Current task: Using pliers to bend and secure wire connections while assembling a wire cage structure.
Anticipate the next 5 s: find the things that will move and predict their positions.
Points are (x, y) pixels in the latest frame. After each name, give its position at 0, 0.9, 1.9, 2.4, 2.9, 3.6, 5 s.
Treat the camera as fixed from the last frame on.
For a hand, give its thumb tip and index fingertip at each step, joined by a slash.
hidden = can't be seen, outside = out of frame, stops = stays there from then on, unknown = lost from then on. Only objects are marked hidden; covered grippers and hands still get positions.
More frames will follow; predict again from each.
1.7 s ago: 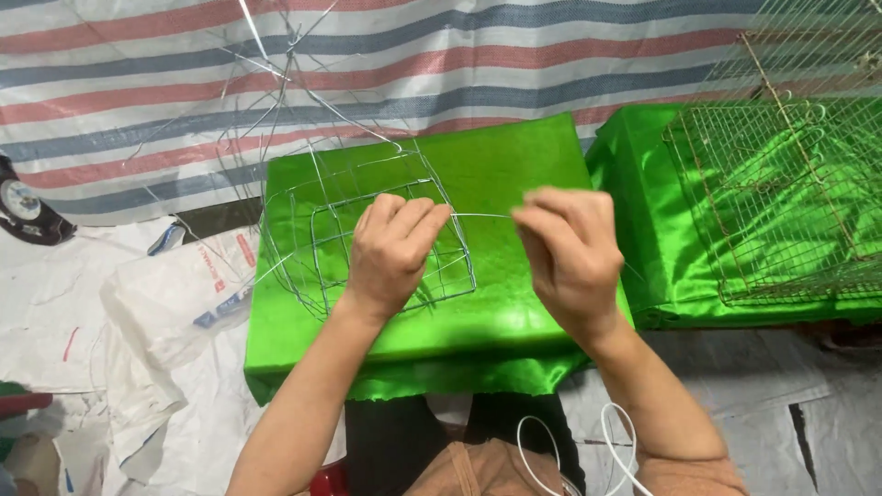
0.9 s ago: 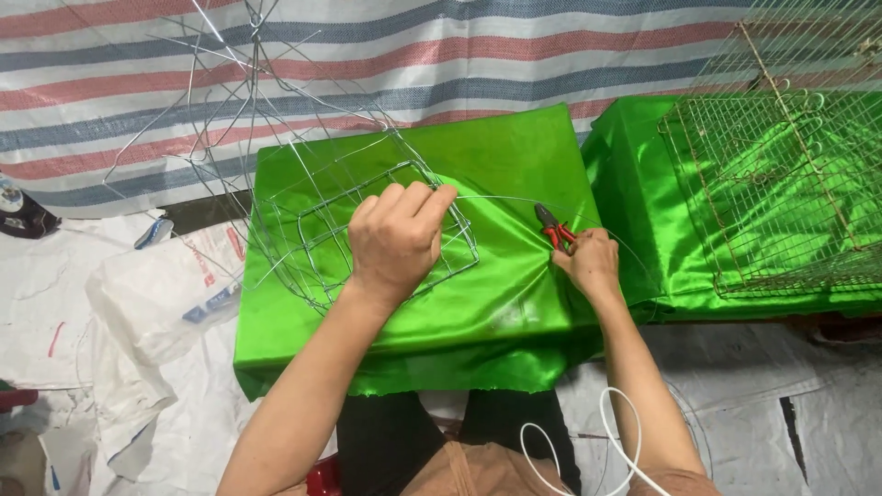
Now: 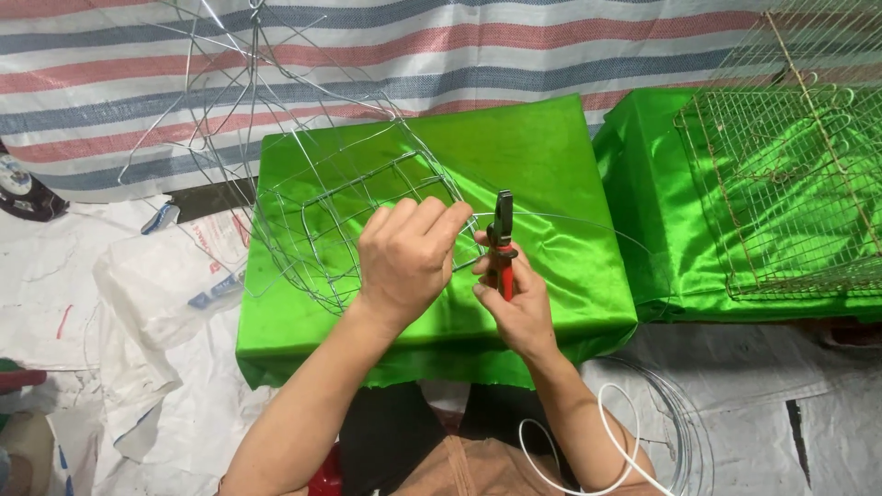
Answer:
silver wire cage frame: (338, 193) (346, 191) (353, 184) (303, 193) (293, 180) (312, 180) (277, 157)
red and black pliers: (503, 248) (504, 253) (542, 234) stops
left hand: (447, 219)/(466, 210) (454, 234)/(462, 228) (302, 282)/(278, 266) (156, 258)/(94, 250) (291, 233)/(244, 193) (309, 261)/(318, 239) (293, 233)/(294, 213)
right hand: (475, 289)/(473, 267) (486, 280)/(483, 267) (491, 288)/(499, 249) (549, 219)/(528, 207) (524, 258)/(469, 264) (558, 234)/(511, 230) (282, 210)/(288, 205)

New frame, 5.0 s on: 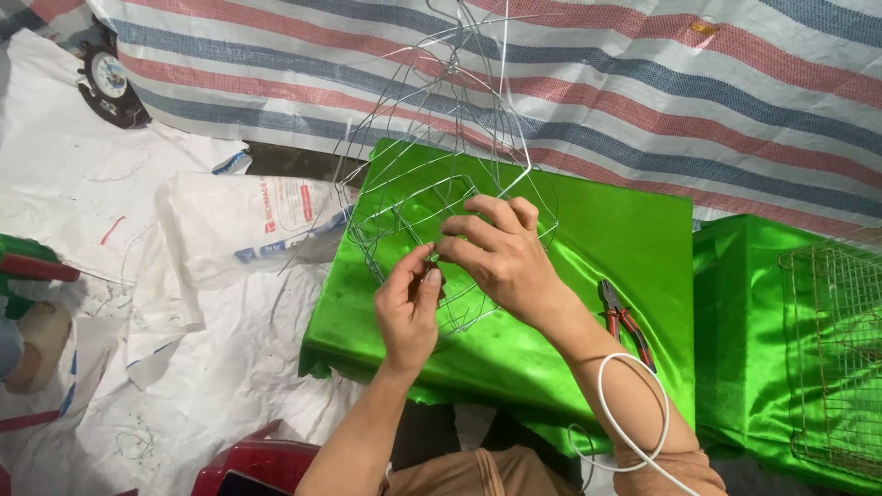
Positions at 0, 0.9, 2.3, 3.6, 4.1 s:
silver wire cage frame: (444, 200) (451, 211) (446, 222) (453, 231) (457, 233)
left hand: (430, 271)/(435, 251) (425, 260)/(438, 250) (384, 246)/(405, 248) (362, 243)/(374, 237) (389, 253)/(403, 254)
right hand: (438, 253)/(440, 248) (516, 252)/(502, 254) (531, 225)/(533, 189) (583, 314)/(587, 312) (465, 299)/(489, 246)

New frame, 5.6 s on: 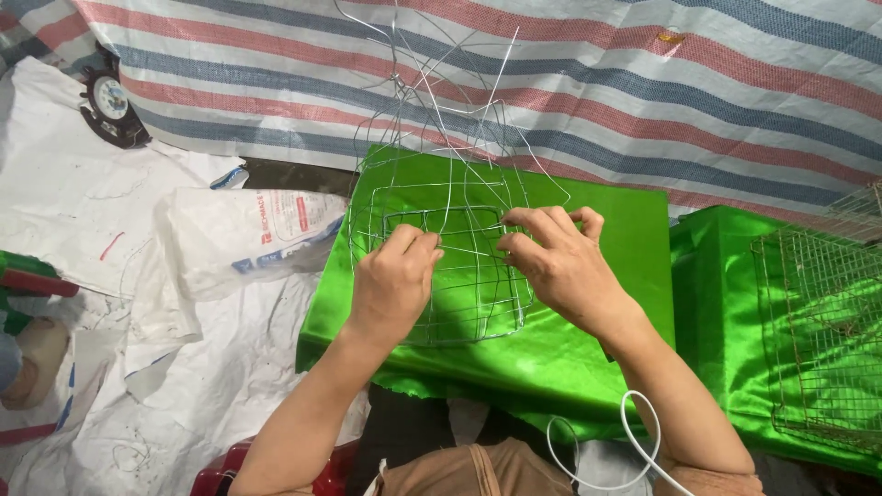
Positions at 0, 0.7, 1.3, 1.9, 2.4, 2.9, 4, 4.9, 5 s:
silver wire cage frame: (444, 220) (441, 220) (441, 221) (438, 219) (449, 220) (441, 217) (420, 204) (442, 208) (439, 210)
left hand: (434, 246)/(435, 241) (428, 250)/(437, 237) (433, 247)/(438, 238) (436, 244)/(453, 216) (454, 255)/(465, 229) (464, 266)/(471, 243) (431, 253)/(444, 233) (438, 247)/(441, 243) (434, 241)/(433, 237)
right hand: (502, 255)/(503, 243) (463, 243)/(452, 225) (478, 246)/(450, 229) (475, 238)/(460, 237) (434, 248)/(470, 166) (464, 209)/(468, 169) (437, 163)/(425, 126) (429, 214)/(429, 182) (417, 239)/(401, 224)

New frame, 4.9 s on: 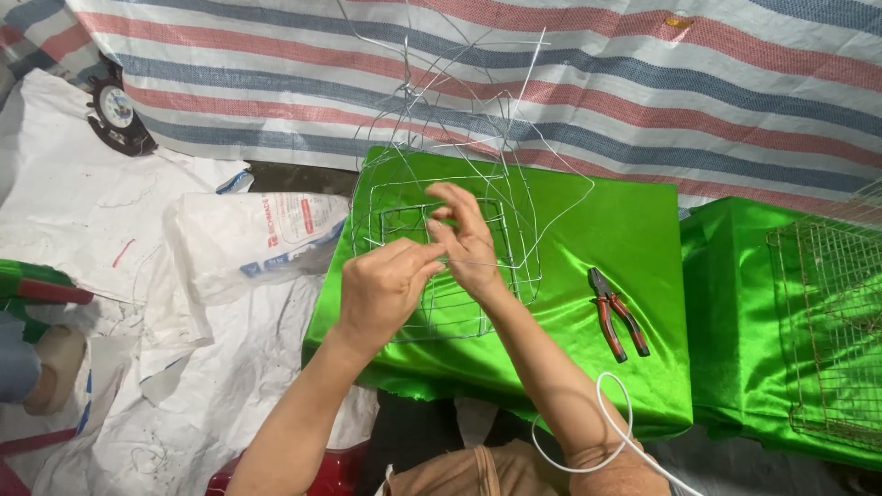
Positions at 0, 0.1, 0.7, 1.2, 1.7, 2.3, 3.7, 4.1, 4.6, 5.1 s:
silver wire cage frame: (444, 214) (442, 216) (450, 221) (450, 227) (436, 228) (428, 243) (437, 238) (439, 230) (440, 229) (433, 233)
left hand: (441, 256)/(443, 251) (436, 249)/(435, 245) (441, 267)/(435, 254) (435, 275)/(425, 254) (428, 262)/(431, 245) (430, 273)/(432, 251) (465, 251)/(461, 236) (467, 250)/(462, 247) (462, 247)/(460, 233) (437, 260)/(415, 251)
right hand: (431, 219)/(430, 186) (420, 244)/(403, 230) (425, 261)/(419, 263) (437, 286)/(432, 281) (435, 272)/(426, 281) (441, 282)/(425, 297) (519, 249)/(497, 276) (500, 299)/(480, 317) (532, 280)/(496, 271) (465, 271)/(463, 269)

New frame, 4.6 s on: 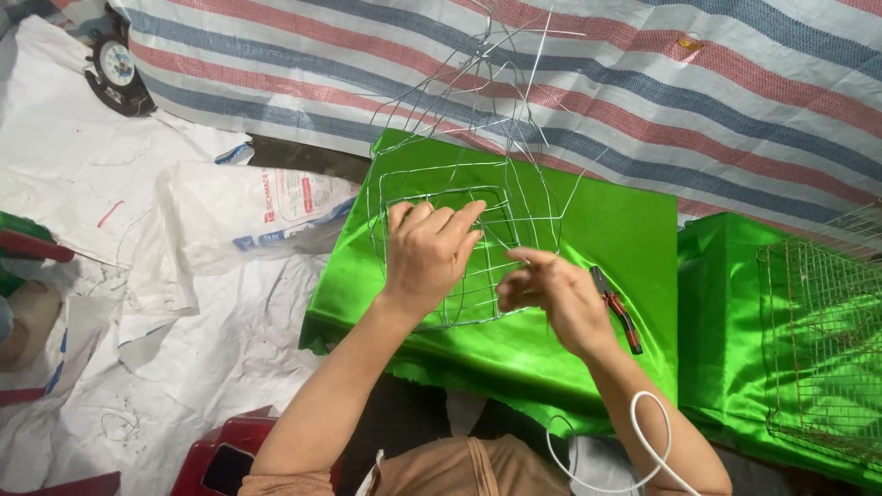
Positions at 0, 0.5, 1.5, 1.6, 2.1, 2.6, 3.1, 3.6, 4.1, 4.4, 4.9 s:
silver wire cage frame: (462, 207) (460, 206) (433, 215) (436, 218) (441, 238) (442, 235) (449, 237) (460, 238) (450, 230) (448, 233) (473, 229)
left hand: (482, 227)/(480, 213) (456, 237)/(443, 221) (451, 241)/(396, 177) (453, 242)/(409, 177) (454, 244)/(444, 223) (462, 250)/(445, 250) (470, 241)/(450, 239) (472, 247)/(453, 244) (475, 253)/(454, 260) (475, 248)/(456, 252) (460, 223)/(457, 222)
right hand: (547, 263)/(511, 254) (489, 245)/(485, 245) (463, 269)/(468, 258) (460, 269)/(465, 260) (456, 253)/(456, 252) (488, 263)/(484, 268) (460, 223)/(455, 223) (470, 244)/(470, 245) (465, 201)/(475, 224) (458, 203)/(467, 221) (610, 274)/(623, 287)

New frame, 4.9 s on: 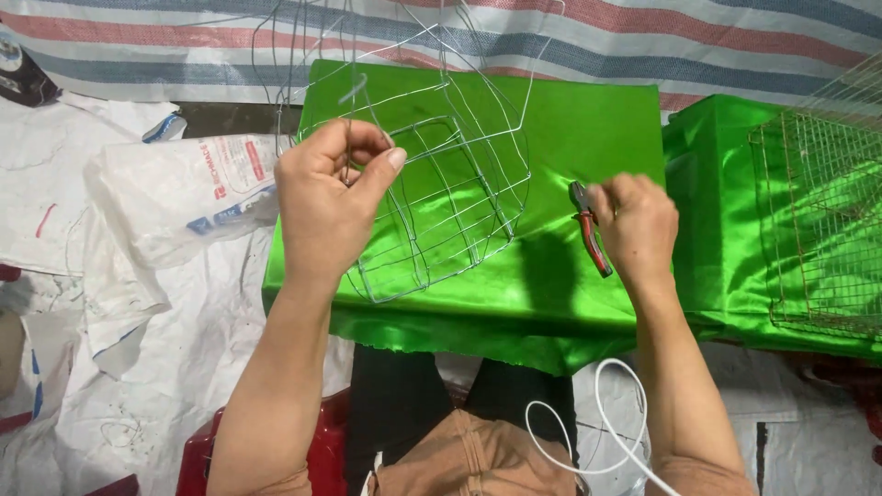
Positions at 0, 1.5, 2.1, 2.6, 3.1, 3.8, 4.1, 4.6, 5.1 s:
silver wire cage frame: (413, 158) (427, 154) (429, 153) (424, 160) (422, 162) (423, 167) (418, 168) (419, 173) (397, 173)
red and black pliers: (591, 225) (419, 259) (429, 265) (435, 264) (433, 266) (431, 269) (469, 270) (465, 243) (539, 193)
left hand: (397, 153)/(391, 153) (399, 146)/(387, 169) (404, 154)/(389, 170) (395, 152)/(387, 163) (393, 154)/(382, 177) (395, 161)/(386, 183) (387, 161)/(389, 180) (385, 160)/(389, 177) (402, 182)/(331, 114)
right hand: (592, 187)/(607, 201) (445, 326)/(418, 305) (459, 324)/(451, 310) (451, 336)/(430, 307) (464, 337)/(445, 313) (458, 333)/(460, 312) (470, 319)/(449, 292) (481, 297)/(450, 253) (560, 210)/(557, 189)

